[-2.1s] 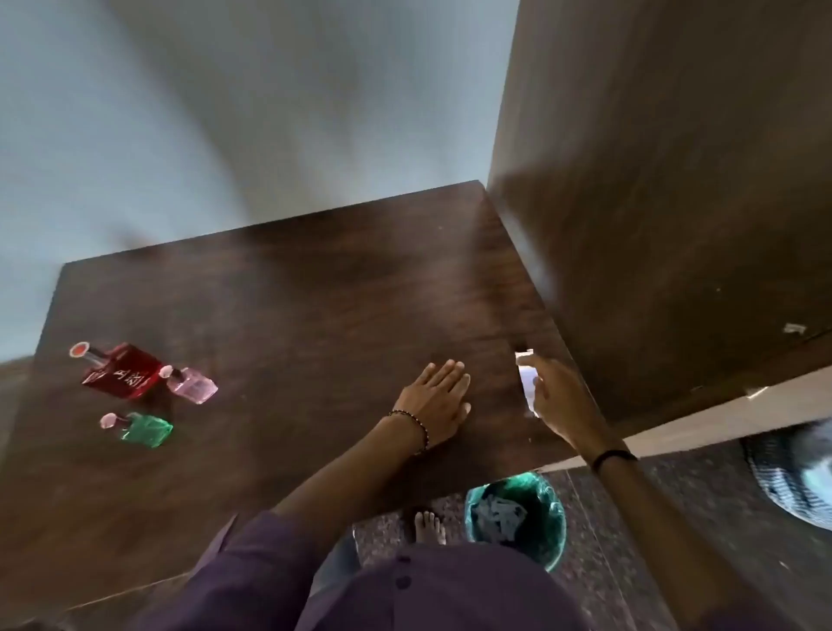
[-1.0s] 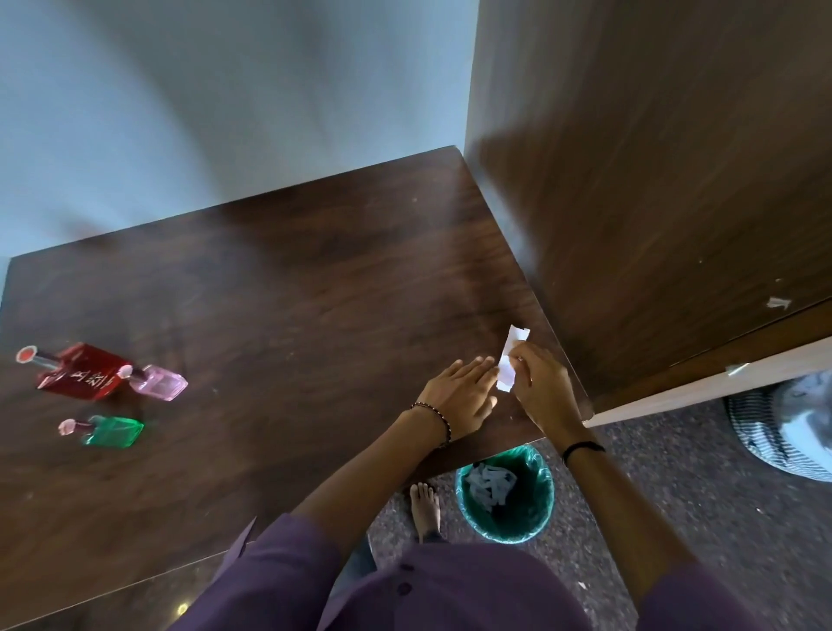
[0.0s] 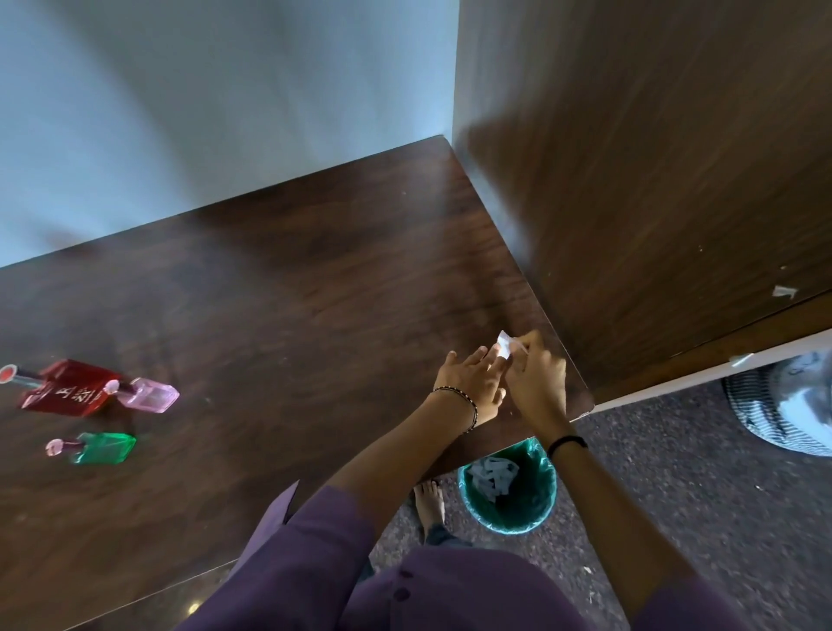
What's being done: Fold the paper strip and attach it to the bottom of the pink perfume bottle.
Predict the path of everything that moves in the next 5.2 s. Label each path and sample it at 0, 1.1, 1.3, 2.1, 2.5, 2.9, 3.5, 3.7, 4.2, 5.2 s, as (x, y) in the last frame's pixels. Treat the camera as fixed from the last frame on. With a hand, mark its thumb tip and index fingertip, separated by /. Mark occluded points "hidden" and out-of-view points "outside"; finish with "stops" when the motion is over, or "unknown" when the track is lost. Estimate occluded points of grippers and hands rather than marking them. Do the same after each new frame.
pink perfume bottle: (148, 396) (148, 396) (148, 396) (148, 393) (198, 355) (291, 361) (344, 362) (361, 359) (370, 339) (349, 342)
white paper strip: (503, 345) (335, 351) (298, 357) (255, 403) (249, 397) (282, 367) (319, 325) (324, 325) (328, 326) (323, 331)
left hand: (499, 384)/(500, 347) (327, 341)/(333, 346) (286, 346)/(291, 354) (222, 398)/(225, 397) (234, 393)/(234, 388) (272, 367)/(277, 357) (312, 311)/(322, 325) (315, 303)/(322, 311) stops
right hand: (517, 343)/(521, 344) (361, 366)/(351, 361) (327, 368)/(316, 367) (142, 420)/(132, 385) (176, 362)/(187, 345) (271, 367)/(269, 362) (314, 363)/(321, 367) (335, 353)/(332, 357) (353, 338)/(342, 300) (330, 344)/(325, 312)

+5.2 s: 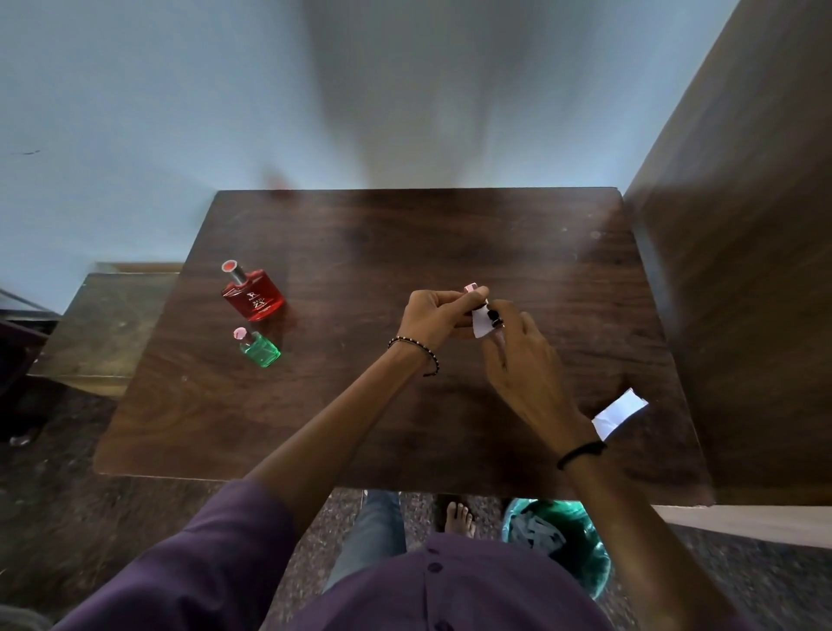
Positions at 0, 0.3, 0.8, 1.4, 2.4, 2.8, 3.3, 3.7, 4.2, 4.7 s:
pink perfume bottle: (501, 338) (528, 323) (508, 324) (497, 311) (435, 264) (399, 240) (378, 231) stops
white paper strip: (482, 320) (479, 323) (476, 320) hidden (418, 281) (401, 274) (387, 263) stops
left hand: (485, 294)/(485, 307) (477, 295)/(477, 308) (471, 286)/(478, 300) (477, 283)/(486, 298) (409, 277)/(414, 264) (392, 268)/(380, 259) (380, 256)/(364, 251) (377, 256)/(364, 249) (377, 275)/(368, 271) (459, 355)/(456, 347)
right hand: (487, 333)/(491, 304) (515, 322)/(534, 313) (487, 317)/(503, 306) (480, 295)/(492, 294) (425, 253)/(429, 251) (392, 238)/(399, 228) (377, 234)/(382, 220) (381, 239)/(383, 222) (413, 271)/(411, 253) (478, 365)/(475, 349)

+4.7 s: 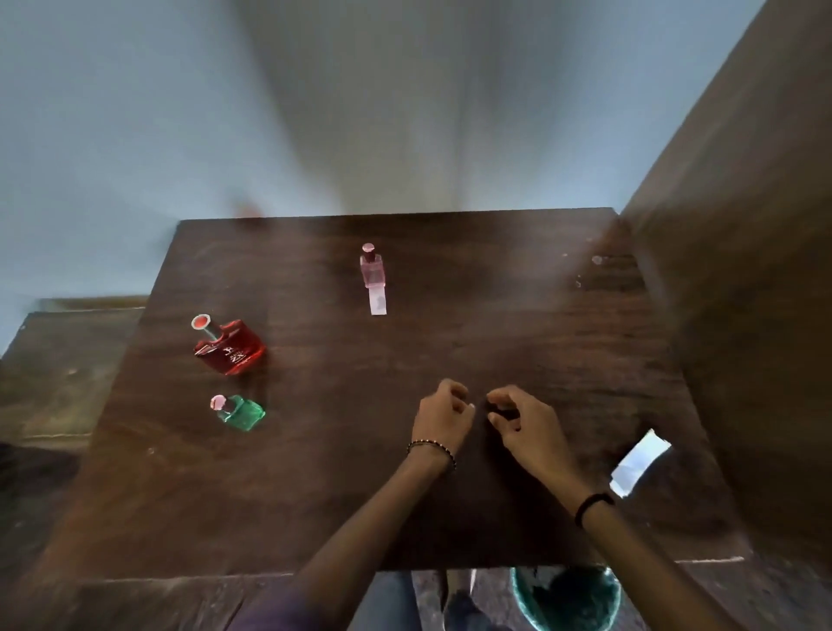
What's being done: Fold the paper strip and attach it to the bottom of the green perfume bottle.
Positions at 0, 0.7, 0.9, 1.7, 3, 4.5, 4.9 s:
white paper strip: hidden hidden hidden hidden (646, 453) (537, 415) (423, 399)
stack of white paper strips: (640, 463) (640, 463) (640, 463) (643, 468) (636, 482) (635, 463) (635, 463)
left hand: (471, 407)/(466, 396) (614, 502)/(621, 483) (611, 508)/(624, 481) (604, 502)/(616, 479) (625, 491)/(638, 456) (536, 419)/(540, 427) (421, 394)/(425, 408)
right hand: (493, 416)/(488, 398) (627, 486)/(637, 466) (630, 482)/(640, 461) (646, 475)/(645, 454) (650, 466)/(653, 460) (559, 452)/(549, 439) (462, 427)/(462, 424)

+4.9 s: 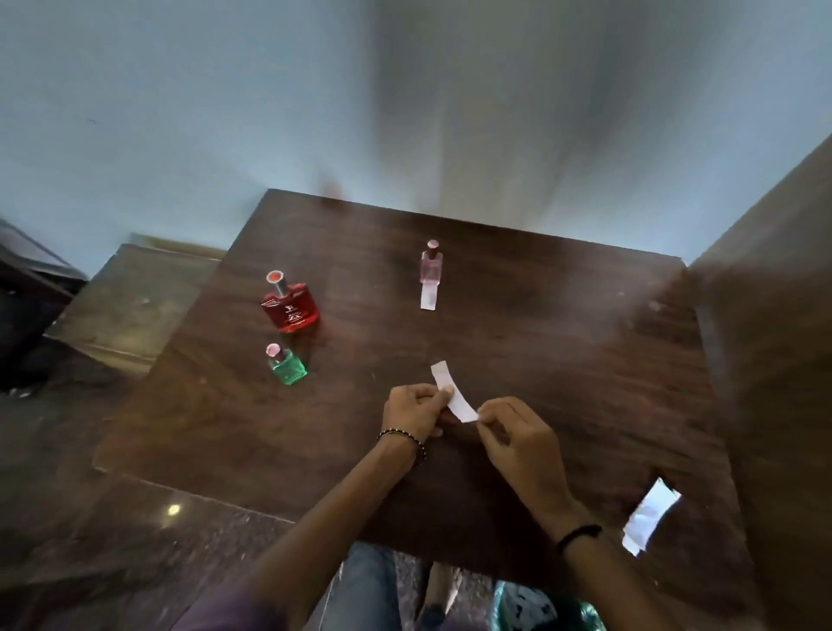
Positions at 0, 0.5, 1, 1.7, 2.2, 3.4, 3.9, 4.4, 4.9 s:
green perfume bottle: (287, 367) (287, 367) (292, 360) (447, 403) (488, 419) (530, 433) (511, 406) (515, 396) (531, 403)
white paper strip: (454, 393) (371, 384) (377, 412) (416, 382) (462, 360) (482, 383) (493, 380) (495, 381) (494, 370)
left hand: (452, 388)/(453, 402) (366, 379)/(370, 385) (364, 398)/(356, 390) (411, 365)/(430, 374) (485, 362)/(485, 389) (484, 346)/(488, 365) (497, 341)/(498, 364) (497, 340)/(499, 361) (491, 333)/(497, 353)
right hand: (485, 428)/(486, 424) (351, 364)/(356, 355) (282, 376)/(291, 361) (427, 394)/(423, 394) (465, 401)/(461, 413) (510, 408)/(498, 376) (500, 401)/(504, 360) (502, 396)/(508, 359) (513, 401)/(525, 396)

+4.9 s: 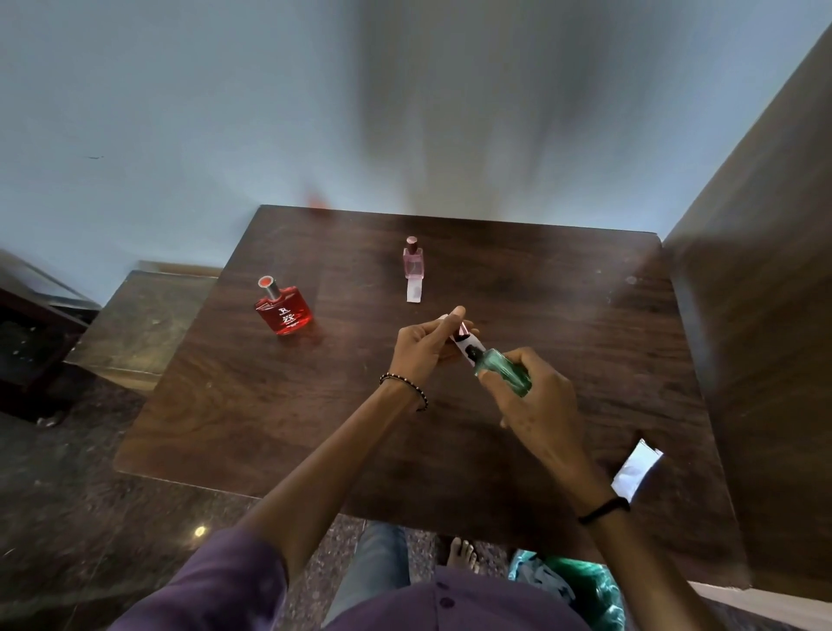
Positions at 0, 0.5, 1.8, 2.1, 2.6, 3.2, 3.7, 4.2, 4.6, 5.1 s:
green perfume bottle: (503, 372) (493, 363) (482, 310) (478, 292) (473, 269) (476, 255) (473, 248) (469, 251) stops
white paper strip: (468, 346) (466, 340) (464, 313) (460, 305) (463, 307) (471, 302) (470, 287) stops
left hand: (462, 312)/(471, 331) (471, 313)/(484, 333) (460, 306)/(469, 298) (457, 309)/(449, 280) (462, 305)/(454, 307) (466, 288)/(466, 286) (464, 281)/(454, 275) (464, 278)/(453, 274) (462, 280)/(452, 279) (461, 309)/(453, 309)
right hand: (484, 371)/(496, 366) (490, 362)/(502, 346) (475, 308)/(483, 299) (470, 291)/(480, 282) (465, 271)/(478, 260) (470, 258)/(483, 249) (468, 256)/(476, 244) (467, 260)/(473, 247) (473, 276)/(478, 255) (489, 316)/(495, 294)

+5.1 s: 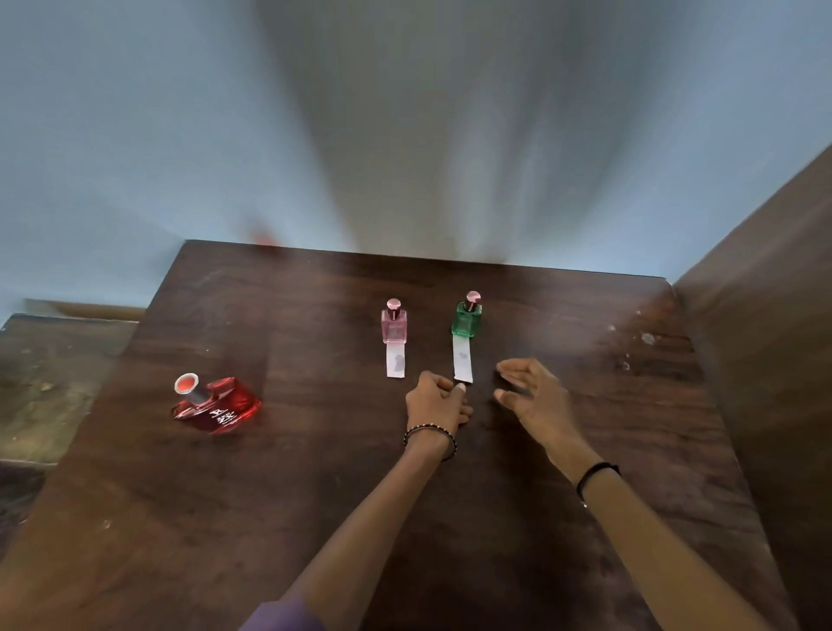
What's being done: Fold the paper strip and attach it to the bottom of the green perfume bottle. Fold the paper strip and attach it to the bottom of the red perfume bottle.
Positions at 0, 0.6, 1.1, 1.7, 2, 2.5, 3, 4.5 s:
stack of white paper strips: (695, 593) (695, 593) (695, 593) (687, 615) (690, 627) outside outside outside
left hand: (457, 387)/(448, 387) (509, 522)/(502, 509) outside outside outside/(678, 616) outside/(674, 597) outside/(685, 613) outside/(702, 583)
right hand: (494, 397)/(499, 368) (531, 518)/(535, 501) outside/(691, 618) outside/(700, 615) outside/(699, 610) outside/(698, 606) (722, 630)/(702, 609) (738, 629)/outside

